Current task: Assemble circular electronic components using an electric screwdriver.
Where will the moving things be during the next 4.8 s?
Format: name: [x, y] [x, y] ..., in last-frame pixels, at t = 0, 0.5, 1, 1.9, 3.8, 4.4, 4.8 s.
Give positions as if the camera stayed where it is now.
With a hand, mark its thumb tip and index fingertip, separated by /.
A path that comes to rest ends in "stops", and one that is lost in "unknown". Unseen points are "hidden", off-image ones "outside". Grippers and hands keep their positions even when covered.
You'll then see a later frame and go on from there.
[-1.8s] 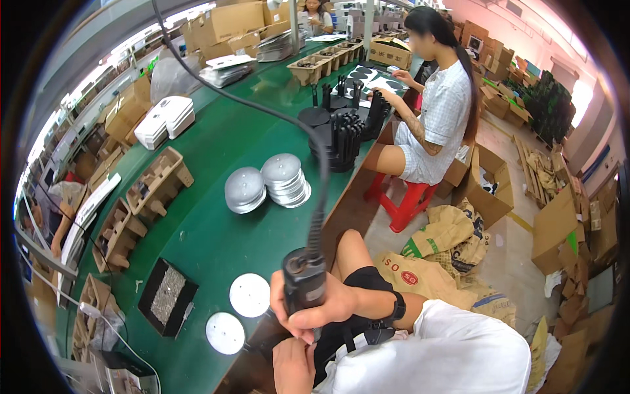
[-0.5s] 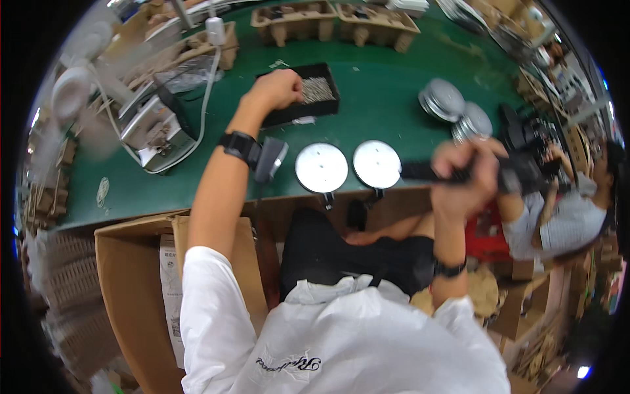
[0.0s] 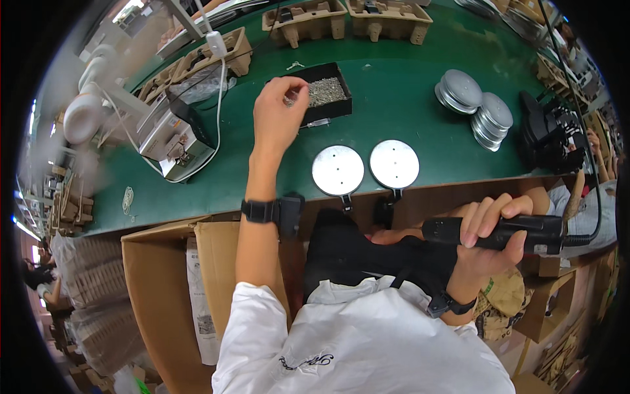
black electric screwdriver: [492, 233] [495, 224] [483, 210] [330, 116] [475, 194] stops
round silver-faced component with black stem: [338, 170] [338, 170] [338, 170] [340, 172] [461, 214] hidden hidden
left hand: [307, 92]/[304, 87] [376, 224]/[377, 216] [381, 236]/[382, 227] [357, 214]/[318, 150] [437, 246]/[454, 199] [353, 220]/[353, 211] [333, 221]/[333, 213]
right hand: [525, 239]/[509, 210] [553, 252]/[531, 205] [539, 225]/[505, 184] [313, 66]/[318, 85] [465, 219]/[471, 215] [567, 146]/[565, 132] [555, 165]/[556, 140]

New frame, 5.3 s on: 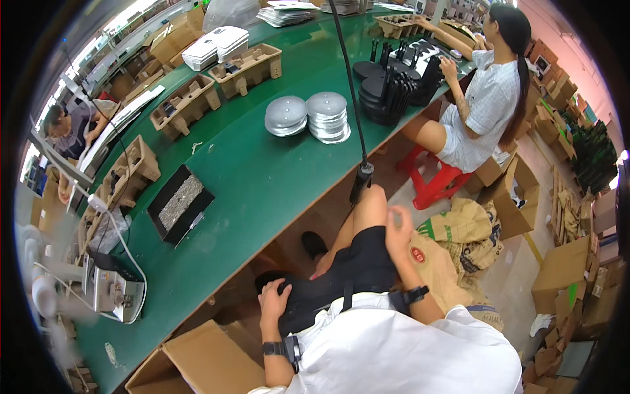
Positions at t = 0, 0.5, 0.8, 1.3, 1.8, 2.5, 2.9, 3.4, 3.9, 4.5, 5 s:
large open cardboard box: [202, 364] [202, 364] [202, 364] [202, 364] [202, 364] [202, 364] [202, 364] outside [209, 371] outside outside
heap of empty clear plastic bags: hidden hidden hidden hidden hidden outside outside outside [401, 391] outside outside
left hand: [289, 288]/[282, 281] [286, 297]/[277, 288] [292, 322]/[279, 311] outside outside outside outside [405, 387]/outside [387, 332]/[382, 336] [409, 370]/[413, 369] outside
right hand: [390, 213]/[392, 207] [317, 238]/[314, 232] [297, 260]/[290, 257] [257, 299]/[254, 302] [257, 268]/[256, 268] [240, 301]/[241, 301] [272, 361]/[271, 365] outside [235, 393]/outside outside outside

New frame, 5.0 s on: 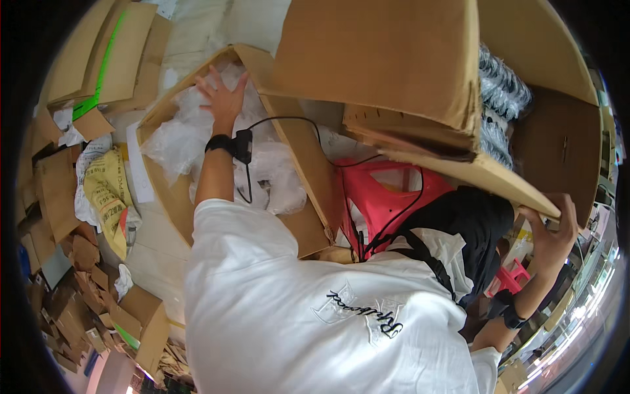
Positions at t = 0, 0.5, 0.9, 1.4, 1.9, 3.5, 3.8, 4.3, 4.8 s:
large open cardboard box: [463, 108] [451, 118] [483, 131] [490, 108] [524, 127] [557, 162] [560, 153] [545, 145] [545, 145]
heap of empty clear plastic bags: [222, 148] [222, 146] [221, 139] [251, 159] [251, 159] [251, 159] hidden hidden hidden
left hand: [251, 77]/[220, 65] [324, 192]/[304, 182] [348, 197]/[332, 186] [319, 109]/[304, 90] [331, 52]/[327, 30] [525, 97]/[516, 82] [468, 151]/[472, 128] [446, 176]/[466, 149] [455, 175]/[477, 153]
right hand: [528, 209]/[545, 199] [539, 208]/[557, 201] [551, 212]/[567, 204] [516, 201]/[545, 182] [497, 208]/[548, 180] [546, 237]/[554, 239] [553, 247]/[554, 244] [537, 158]/[533, 140] [496, 205]/[487, 178]

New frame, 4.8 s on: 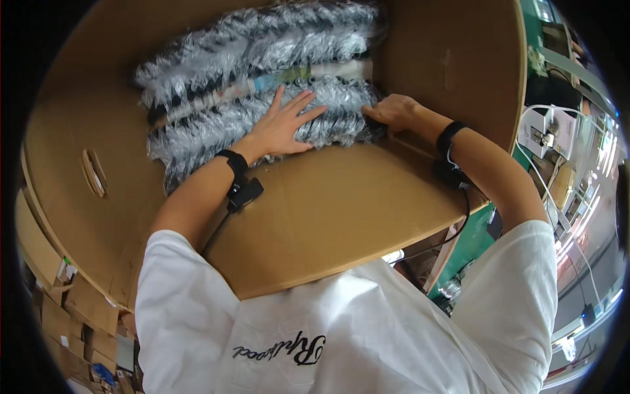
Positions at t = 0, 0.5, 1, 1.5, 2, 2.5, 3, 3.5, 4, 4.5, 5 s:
large open cardboard box: [276, 138] [276, 138] [276, 138] [331, 122] [341, 120] [365, 120] [380, 133] [398, 137] [371, 142] [400, 145] [407, 148]
clear plastic wrapping bag: hidden hidden hidden hidden [372, 118] [369, 116] [369, 123] [411, 116] [470, 114] stops
left hand: [308, 144]/[324, 105] [356, 145]/[366, 105] [371, 140]/[384, 128] [362, 133]/[370, 131] [354, 135]/[372, 132] [353, 127]/[362, 126] [369, 120]/[370, 120] [431, 106]/[426, 109] [487, 89]/[482, 91] [376, 125]/[389, 112] [349, 120]/[355, 122]
right hand: [393, 136]/[368, 111] [379, 131]/[361, 117] [549, 175]/[538, 147] [498, 175]/[502, 175] [498, 175]/[500, 175] [500, 181]/[501, 177] [499, 183]/[499, 176] [499, 177]/[505, 170] [469, 124]/[494, 111] [502, 132]/[512, 115] [497, 132]/[510, 114]

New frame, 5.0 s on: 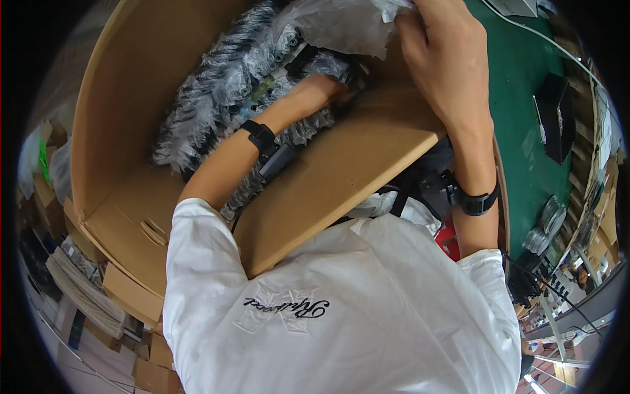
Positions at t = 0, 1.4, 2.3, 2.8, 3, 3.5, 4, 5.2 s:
large open cardboard box: [261, 128] [259, 126] [270, 133] [269, 133] [267, 138] [273, 130] [274, 129] [276, 122]
clear plastic wrapping bag: [340, 26] [329, 25] [327, 32] [319, 32] [330, 30] [317, 36] stops
bunch of crumpled clear plastic bags: hidden hidden [325, 94] [336, 104] [324, 103] [301, 124] [262, 148] [323, 114]
left hand: [335, 98]/[344, 96] [357, 74]/[359, 70] [323, 122]/[329, 117] [345, 69]/[348, 65] [313, 70]/[315, 67] [305, 129]/[310, 120] [289, 148]/[293, 137] [302, 86]/[305, 83]
right hand: [409, 12]/outside [404, 5]/outside [431, 7]/outside [434, 4]/outside [439, 6]/outside [426, 7]/outside [410, 10]/outside [414, 9]/outside

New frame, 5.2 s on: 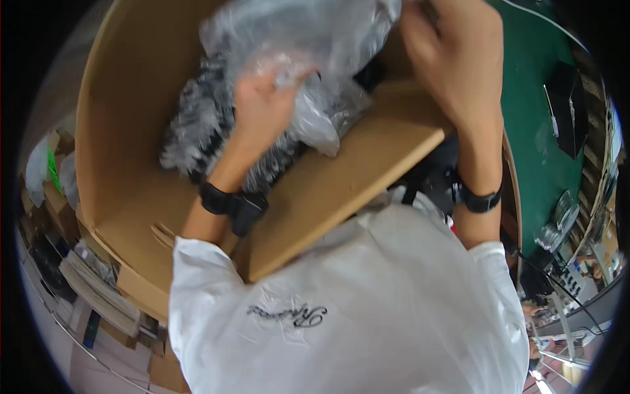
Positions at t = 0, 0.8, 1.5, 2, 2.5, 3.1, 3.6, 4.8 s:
large open cardboard box: [266, 128] [256, 147] [263, 140] [255, 140] [250, 164] [252, 151] [262, 151] [250, 158]
clear plastic wrapping bag: [305, 30] [299, 46] [297, 44] [302, 39] [299, 48] [302, 47] [308, 48] [301, 52]
bunch of crumpled clear plastic bags: [325, 110] [269, 125] [275, 132] [286, 150] [190, 192] [264, 146] [272, 153] [253, 147]
left hand: [302, 83]/[305, 79] [305, 145]/[320, 127] [306, 133]/[311, 128] [256, 134]/[255, 135] [224, 180]/[222, 174] [295, 141]/[302, 137] [245, 113]/[252, 102] [282, 156]/[296, 147]

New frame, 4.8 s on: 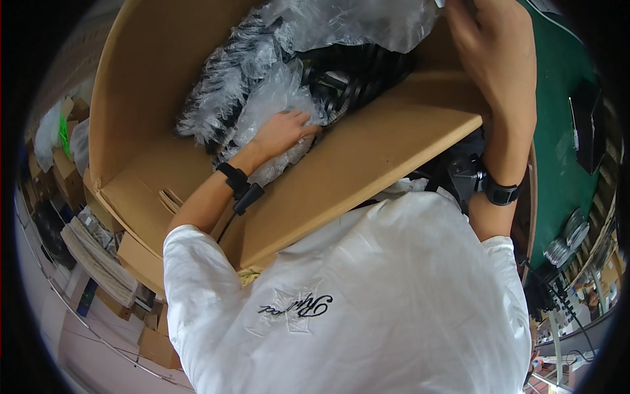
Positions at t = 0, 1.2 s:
large open cardboard box: [283, 118] [240, 203]
clear plastic wrapping bag: [349, 24] [133, 188]
bunch of crumpled clear plastic bags: [276, 123] [217, 221]
left hand: [304, 136]/[319, 128] [174, 180]/[165, 163]
right hand: outside [168, 214]/[137, 189]

